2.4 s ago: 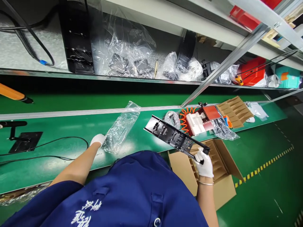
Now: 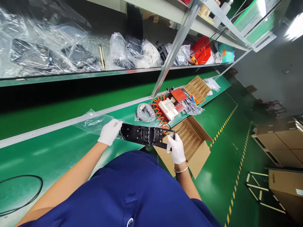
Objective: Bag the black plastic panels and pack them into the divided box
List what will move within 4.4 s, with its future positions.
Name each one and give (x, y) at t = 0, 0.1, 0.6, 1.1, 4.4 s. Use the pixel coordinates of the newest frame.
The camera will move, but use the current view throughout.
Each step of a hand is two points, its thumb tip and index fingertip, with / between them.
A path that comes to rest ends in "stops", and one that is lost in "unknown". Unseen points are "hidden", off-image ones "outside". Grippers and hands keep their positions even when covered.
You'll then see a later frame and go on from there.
black plastic panel: (143, 135) (141, 132) (124, 126) (127, 130) (86, 138)
clear plastic bag: (97, 124) (98, 125) (111, 124) (120, 132) (74, 138)
left hand: (121, 124)/(120, 127) (125, 127)/(123, 131) (140, 139)/(136, 143) (135, 132)/(130, 138) (74, 142)/(78, 133)
right hand: (168, 135)/(169, 138) (166, 134)/(166, 138) (147, 128)/(148, 134) (130, 133)/(130, 123) (164, 143)/(158, 134)

